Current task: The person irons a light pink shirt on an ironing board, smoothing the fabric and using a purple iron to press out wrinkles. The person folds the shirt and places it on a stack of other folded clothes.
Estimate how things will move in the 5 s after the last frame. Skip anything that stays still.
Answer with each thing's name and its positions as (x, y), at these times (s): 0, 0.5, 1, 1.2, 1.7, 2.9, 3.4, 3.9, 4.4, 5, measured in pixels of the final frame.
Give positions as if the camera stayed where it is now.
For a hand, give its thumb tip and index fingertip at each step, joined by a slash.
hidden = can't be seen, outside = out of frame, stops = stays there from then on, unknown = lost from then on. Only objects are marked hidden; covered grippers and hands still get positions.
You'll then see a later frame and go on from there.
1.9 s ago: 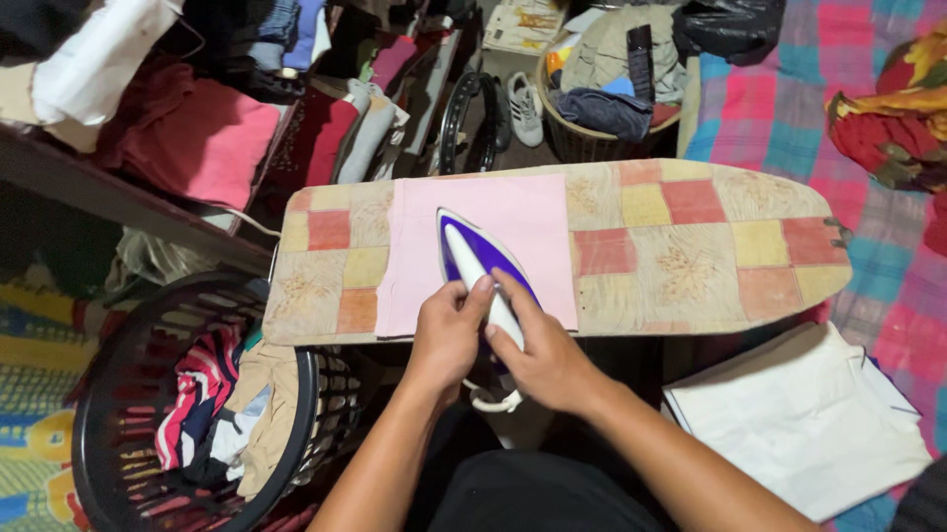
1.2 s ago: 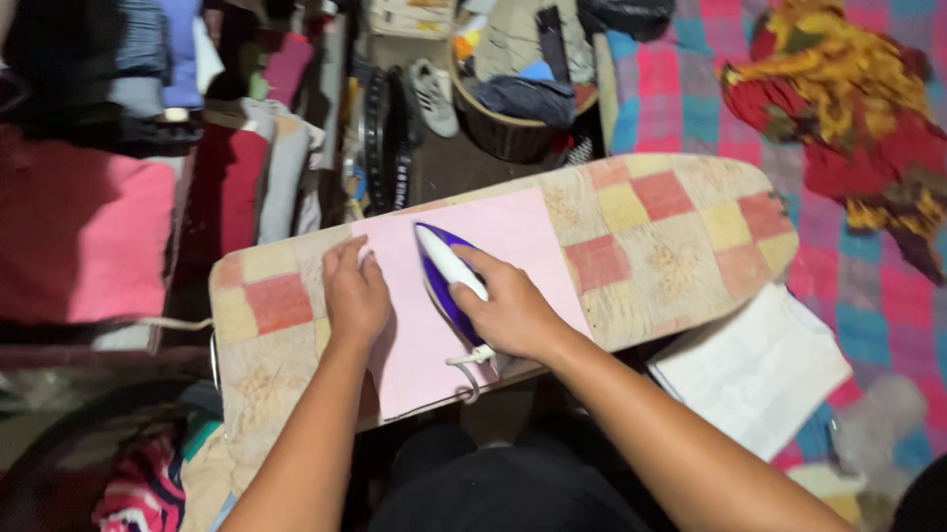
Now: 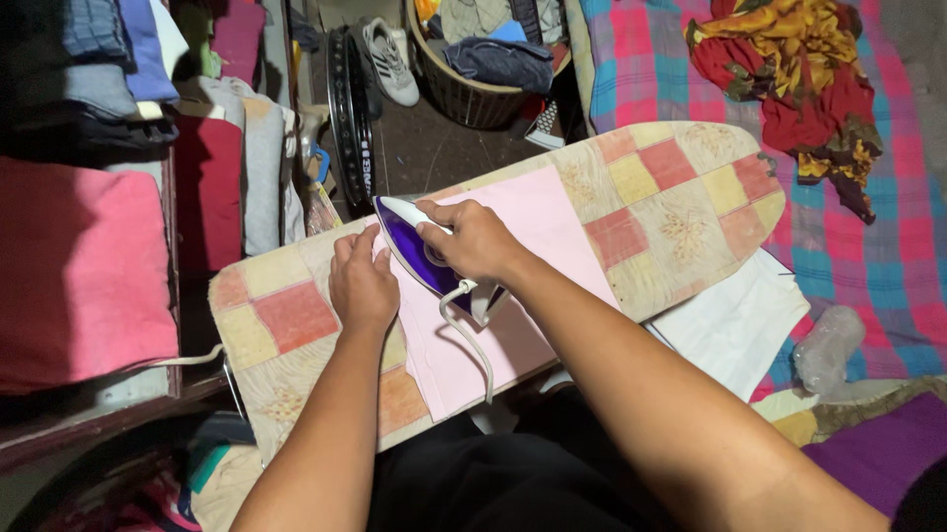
purple and white iron: (428, 253) (428, 251) (468, 246) (443, 240) (509, 237) (509, 237) (474, 246) (434, 245) (434, 230) (476, 236)
right hand: (421, 232)/(422, 208) (420, 223)/(417, 207) (460, 220)/(457, 201) (428, 209)/(428, 194) (504, 175)/(514, 176) (494, 202)/(513, 167) (475, 240)/(467, 215) (428, 221)/(421, 204) (421, 196)/(428, 182) (469, 215)/(468, 217)

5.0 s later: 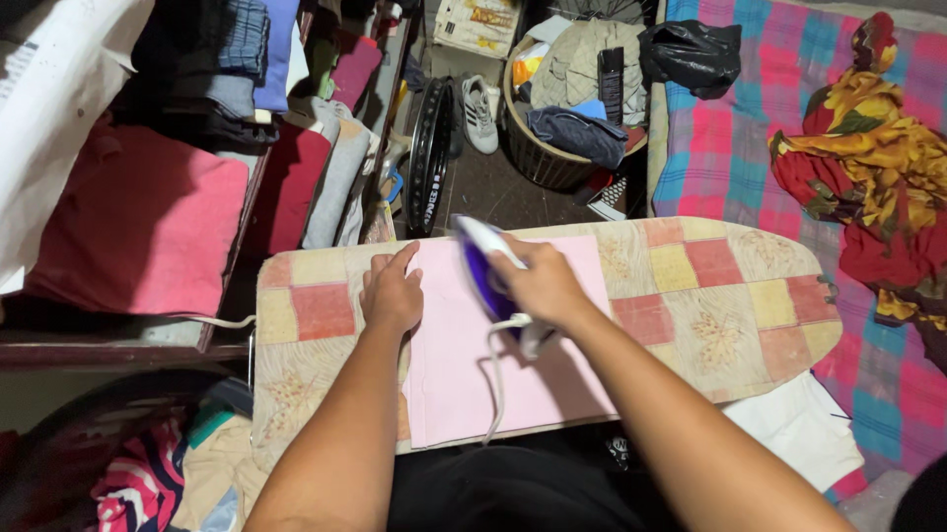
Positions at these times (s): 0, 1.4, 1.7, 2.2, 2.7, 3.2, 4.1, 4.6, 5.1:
purple and white iron: (499, 279) (553, 290) (517, 352) (477, 410) (494, 492) (462, 441) (456, 478) (454, 425) (494, 505)
left hand: (418, 275)/(416, 246) (416, 280)/(409, 251) (415, 308)/(403, 282) (439, 412)/(435, 379) (431, 410)/(423, 365) (425, 405)/(419, 360) (421, 411)/(410, 360) (419, 405)/(407, 355) (424, 404)/(413, 358)
right hand: (494, 259)/(495, 260) (552, 261)/(552, 250) (520, 333)/(519, 307) (480, 400)/(489, 373) (494, 489)/(506, 452) (464, 422)/(473, 391) (464, 470)/(475, 432) (453, 395)/(463, 368) (503, 489)/(510, 450)

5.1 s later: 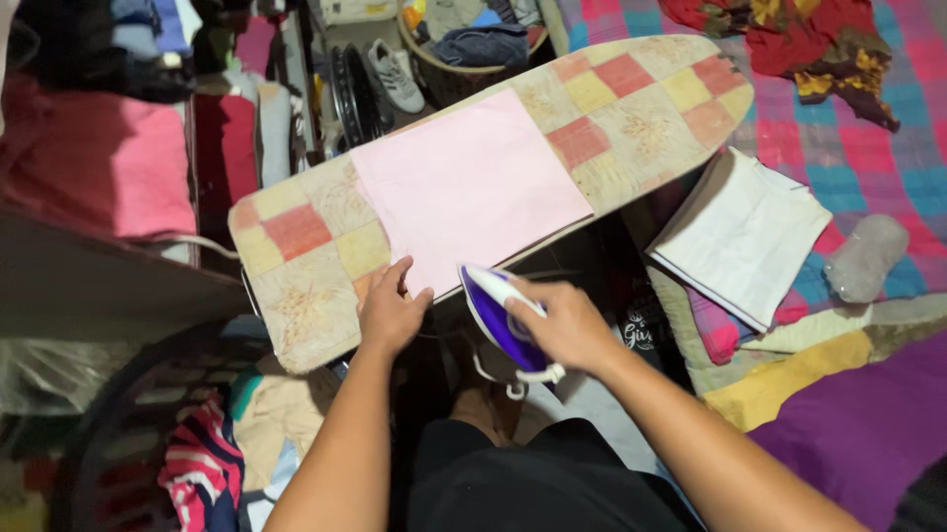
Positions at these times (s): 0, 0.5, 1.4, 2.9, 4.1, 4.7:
purple and white iron: (507, 321) (486, 305) (524, 320) (520, 292) (561, 311) (539, 295)
left hand: (431, 293)/(408, 261) (430, 297)/(414, 260) (435, 298)/(417, 271) (434, 301)/(418, 269) (443, 312)/(428, 278) (464, 311)/(460, 257)
right hand: (509, 302)/(509, 281) (489, 288)/(489, 267) (531, 304)/(535, 287) (523, 267)/(526, 252) (562, 285)/(560, 273) (541, 279)/(535, 264)

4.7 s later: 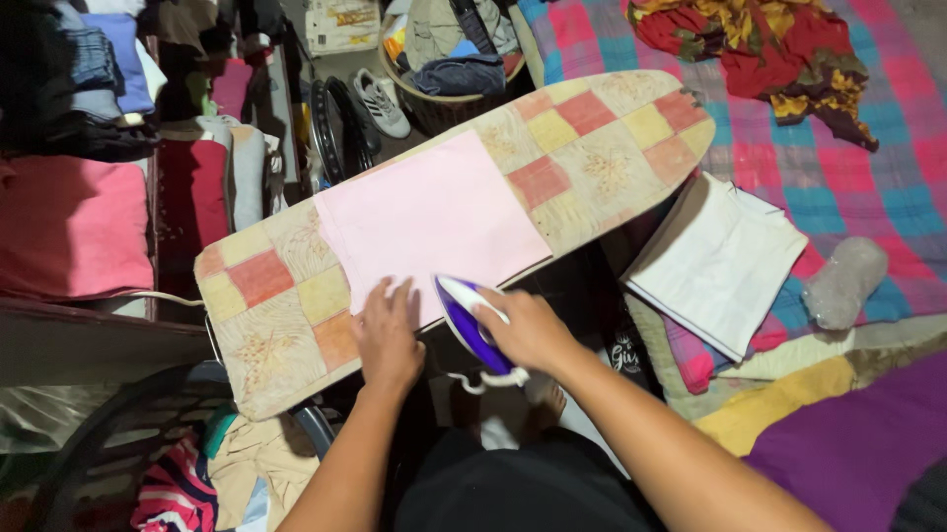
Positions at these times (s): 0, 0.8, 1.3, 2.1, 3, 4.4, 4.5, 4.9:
purple and white iron: (478, 325) (508, 327) (501, 268) (517, 267) (550, 284) (558, 295) (554, 301) (503, 295)
left hand: (412, 338)/(407, 285) (437, 292)/(435, 287) (462, 303)/(456, 275) (462, 294)/(453, 280) (470, 291)/(455, 260) (475, 291)/(455, 281) stops
right hand: (478, 310)/(478, 292) (507, 311)/(507, 294) (491, 237)/(494, 231) (512, 236)/(516, 230) (545, 256)/(549, 247) (569, 262)/(567, 266) (560, 263)/(561, 264) (514, 268)/(519, 266)

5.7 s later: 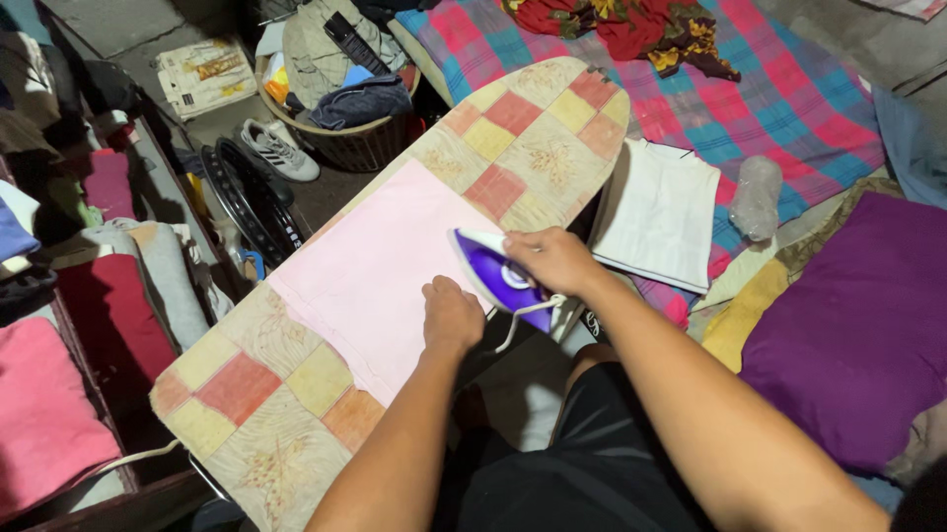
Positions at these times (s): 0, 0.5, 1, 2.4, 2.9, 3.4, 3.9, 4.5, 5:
purple and white iron: (506, 276) (512, 261) (581, 256) (453, 160) (450, 169) (462, 144) (484, 151) (474, 154) (442, 169)
left hand: (466, 294)/(450, 290) (464, 288)/(447, 283) (445, 283)/(428, 280) (400, 213)/(381, 194) (403, 201)/(384, 185) (402, 200)/(391, 187) (397, 199)/(387, 187) (393, 204)/(378, 186) (390, 207)/(375, 188)
right hand: (507, 247)/(506, 241) (514, 240)/(511, 233) (584, 228)/(569, 227) (437, 137)/(434, 131) (429, 150)/(427, 145) (451, 126)/(445, 122) (467, 122)/(463, 123) (455, 126)/(453, 128) (424, 142)/(423, 144)

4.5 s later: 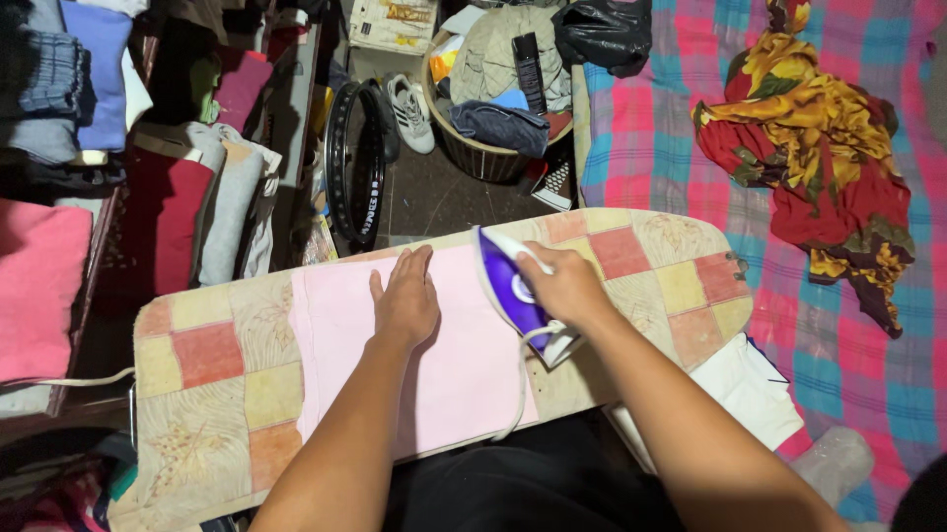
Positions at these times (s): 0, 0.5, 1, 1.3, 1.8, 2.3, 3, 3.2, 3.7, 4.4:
purple and white iron: (522, 290) (484, 283) (472, 276) (509, 288) (478, 285) (494, 272) (487, 268) (480, 279) (503, 266) (532, 279)
left hand: (425, 277)/(426, 249) (420, 279)/(421, 250) (422, 282)/(417, 246) (422, 281)/(419, 247) (424, 281)/(413, 245) (423, 282)/(416, 243) (417, 287)/(419, 243) (416, 287)/(419, 242) (420, 288)/(431, 243) (356, 320)/(339, 290)
right hand: (519, 257)/(522, 248) (481, 253)/(485, 245) (473, 253)/(478, 241) (504, 253)/(509, 245) (468, 254)/(479, 243) (489, 253)/(500, 239) (483, 247)/(490, 234) (470, 244)/(475, 236) (495, 243)/(501, 226) (528, 244)/(533, 235)

